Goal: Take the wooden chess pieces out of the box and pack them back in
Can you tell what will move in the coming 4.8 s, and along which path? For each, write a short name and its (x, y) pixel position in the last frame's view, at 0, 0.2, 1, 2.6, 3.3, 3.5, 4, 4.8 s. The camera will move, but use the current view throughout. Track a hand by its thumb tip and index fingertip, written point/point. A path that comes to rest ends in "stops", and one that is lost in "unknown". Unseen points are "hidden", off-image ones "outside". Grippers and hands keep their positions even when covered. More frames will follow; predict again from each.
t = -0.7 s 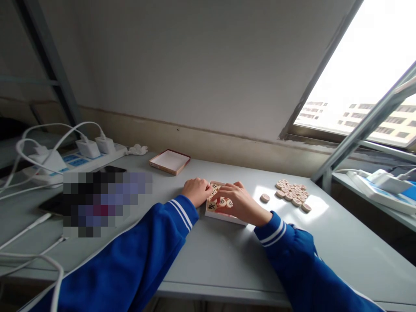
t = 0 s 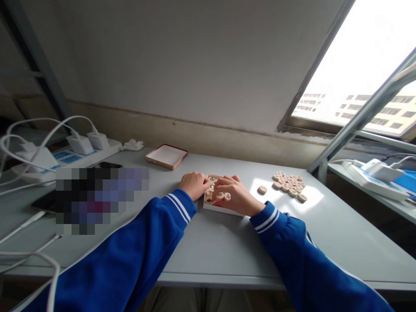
right hand: (212, 203)/(213, 199) (212, 201)/(213, 201) (257, 174)/(256, 172) unknown

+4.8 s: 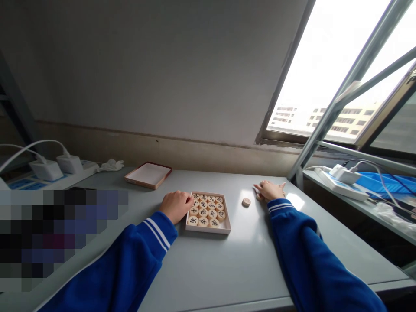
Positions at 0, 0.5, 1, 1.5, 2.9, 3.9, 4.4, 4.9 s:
round wooden chess piece: hidden (227, 192) (223, 222) stops
round wooden chess piece: (246, 202) (246, 202) (246, 202) (246, 202) hidden (205, 195) (202, 195) (196, 194)
left hand: (194, 196)/(189, 205) (193, 196)/(189, 205) (193, 196)/(189, 204) (191, 192)/(188, 193) (194, 192)/(196, 194) stops
right hand: (256, 185)/(258, 187) (229, 196)/(227, 193) (227, 226)/(219, 221) (241, 203)/(240, 196) unknown

